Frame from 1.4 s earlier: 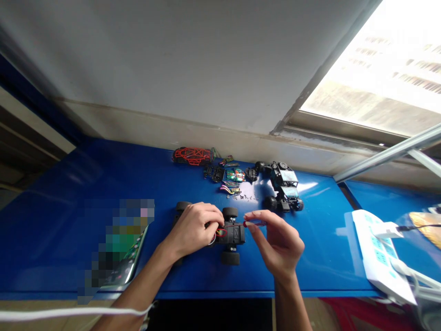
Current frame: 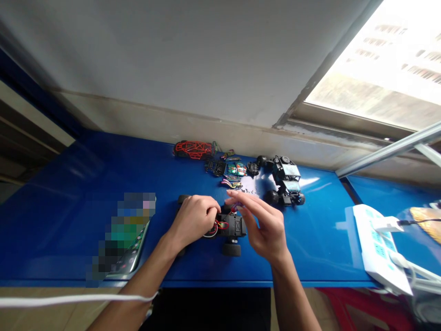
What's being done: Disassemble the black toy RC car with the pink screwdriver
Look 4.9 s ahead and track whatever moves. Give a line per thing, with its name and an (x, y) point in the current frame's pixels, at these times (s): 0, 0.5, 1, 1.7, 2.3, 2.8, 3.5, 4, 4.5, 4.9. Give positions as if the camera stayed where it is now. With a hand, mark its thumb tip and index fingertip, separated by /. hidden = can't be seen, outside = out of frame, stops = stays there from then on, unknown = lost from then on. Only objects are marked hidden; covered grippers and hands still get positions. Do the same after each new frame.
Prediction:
left hand: (212, 207)/(221, 214) (214, 209)/(221, 212) (225, 241)/(224, 216) (222, 237)/(223, 215) stops
right hand: (243, 211)/(231, 194) (232, 212)/(221, 202) (235, 211)/(226, 205) (237, 208)/(231, 200) (240, 212)/(228, 196) (238, 209)/(230, 196) (235, 210)/(232, 201) (239, 214)/(234, 204) (246, 213)/(237, 193) (237, 208)/(237, 205)

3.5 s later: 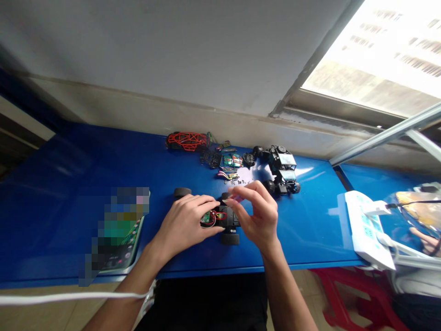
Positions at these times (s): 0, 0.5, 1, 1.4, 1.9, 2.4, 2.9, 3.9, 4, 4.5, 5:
small pink-handled screwdriver: (233, 198) (233, 201) (235, 198) (232, 200) (233, 200) (236, 199) (233, 199) (233, 198) (233, 198) (233, 201) (251, 182)
right hand: (231, 200)/(228, 192) (236, 204)/(230, 194) (243, 203)/(233, 182) (234, 199)/(233, 195) (239, 202)/(236, 186) (242, 199)/(235, 184) (234, 199)/(231, 195) (237, 202)/(229, 182) (238, 204)/(230, 184) (230, 201)/(230, 195) (256, 184)/(262, 176)

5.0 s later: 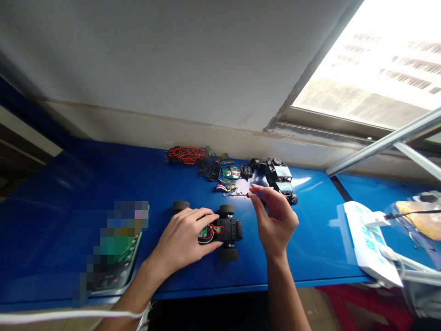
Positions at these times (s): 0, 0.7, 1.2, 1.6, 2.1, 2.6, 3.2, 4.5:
small pink-handled screwdriver: (247, 195) (240, 195) (261, 210) (260, 234) (257, 237) (256, 235) (255, 235) (242, 236)
left hand: (218, 240)/(220, 219) (220, 236)/(220, 219) (220, 237)/(220, 218) (221, 237)/(220, 217) (221, 237)/(219, 218) (219, 246)/(235, 237) (219, 247)/(234, 238) (220, 241)/(230, 233)
right hand: (252, 198)/(257, 189) (243, 198)/(244, 192) (266, 212)/(275, 202) (268, 233)/(271, 224) (263, 236)/(264, 230) (261, 234)/(261, 226) (261, 235)/(260, 228) (246, 238)/(239, 230)

